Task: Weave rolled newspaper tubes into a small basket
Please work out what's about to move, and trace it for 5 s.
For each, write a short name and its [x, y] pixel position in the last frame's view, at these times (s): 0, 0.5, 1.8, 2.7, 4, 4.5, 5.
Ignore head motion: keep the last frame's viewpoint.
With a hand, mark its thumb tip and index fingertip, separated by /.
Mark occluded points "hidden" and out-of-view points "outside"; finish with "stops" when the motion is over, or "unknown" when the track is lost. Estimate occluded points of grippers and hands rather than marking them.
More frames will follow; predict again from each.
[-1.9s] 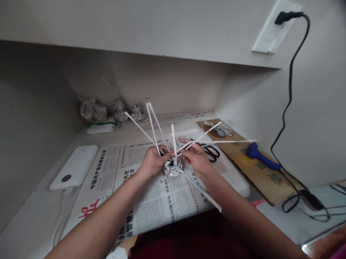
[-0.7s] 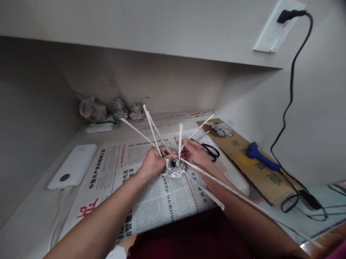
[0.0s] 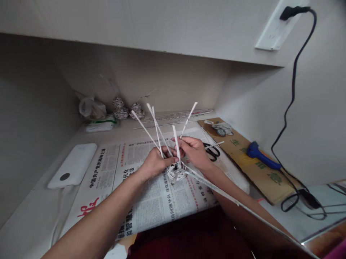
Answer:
partly woven newspaper basket with spokes: [175, 171] [170, 159] [165, 156] [168, 155] [166, 158] [165, 154] [163, 157]
left hand: [180, 161]/[178, 157] [169, 148]/[165, 148] [164, 142]/[164, 142] [166, 146]/[163, 144] [167, 147]/[165, 150] [165, 144]/[161, 147] [164, 144]/[160, 146]
right hand: [177, 140]/[172, 140] [179, 148]/[179, 152] [165, 147]/[168, 148] [168, 146]/[168, 145] [166, 147]/[169, 148] [171, 146]/[173, 145] [178, 136]/[174, 138]

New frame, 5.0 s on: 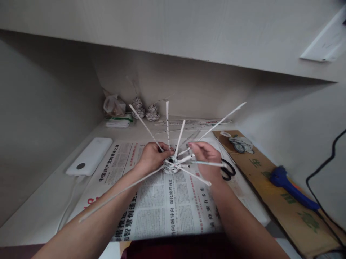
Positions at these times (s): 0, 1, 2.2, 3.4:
left hand: [175, 152]/[170, 153] [172, 151]/[170, 152] [176, 153]/[173, 152] [180, 158]/[177, 155]

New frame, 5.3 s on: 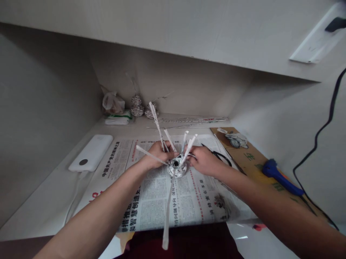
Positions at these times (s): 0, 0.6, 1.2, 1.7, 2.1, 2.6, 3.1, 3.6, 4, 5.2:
partly woven newspaper basket with spokes: [177, 166] [176, 169] [175, 171] [175, 171] [176, 172] [177, 172] [179, 173] [178, 176] [179, 174] [180, 172]
left hand: [179, 155]/[175, 155] [180, 154]/[175, 155] [180, 153]/[177, 155] [181, 158]/[179, 158] [180, 162]/[180, 159] [182, 157]/[179, 158] [183, 162]/[181, 160] [184, 167]/[184, 166] [186, 165]/[183, 164] [186, 161]/[186, 161]
right hand: [188, 157]/[181, 157] [182, 160]/[179, 157] [182, 163]/[181, 161] [180, 163]/[182, 165] [182, 163]/[183, 164] [183, 162]/[180, 163] [186, 163]/[182, 161] [193, 165]/[187, 164] [204, 158]/[197, 154] unknown

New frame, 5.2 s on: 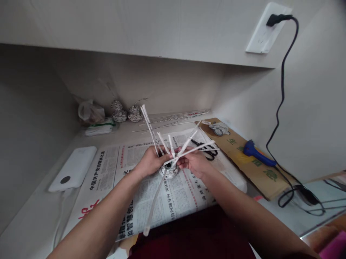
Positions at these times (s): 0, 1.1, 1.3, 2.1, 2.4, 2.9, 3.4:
left hand: [174, 156]/[173, 156] [174, 161]/[175, 156] [174, 158]/[174, 153] [169, 153]/[165, 152] stops

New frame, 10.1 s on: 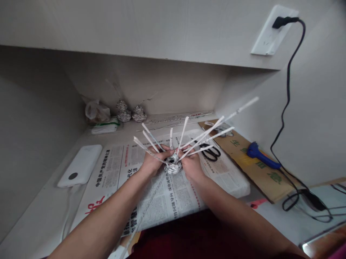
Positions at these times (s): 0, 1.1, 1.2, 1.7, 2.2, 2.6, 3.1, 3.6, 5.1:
left hand: [175, 153]/[171, 151] [175, 154]/[172, 155] [175, 153]/[173, 155] [176, 152]/[172, 153] [177, 155]/[172, 154] [178, 154]/[176, 153] [180, 155]/[179, 154] [179, 156]/[179, 156] [178, 158]/[175, 159]
right hand: [176, 149]/[180, 151] [178, 153]/[180, 154] [179, 152]/[180, 154] [180, 153]/[182, 159] [180, 155]/[180, 155] [179, 149]/[181, 153] [180, 149]/[181, 150] [180, 152]/[182, 153] [180, 152]/[179, 154]

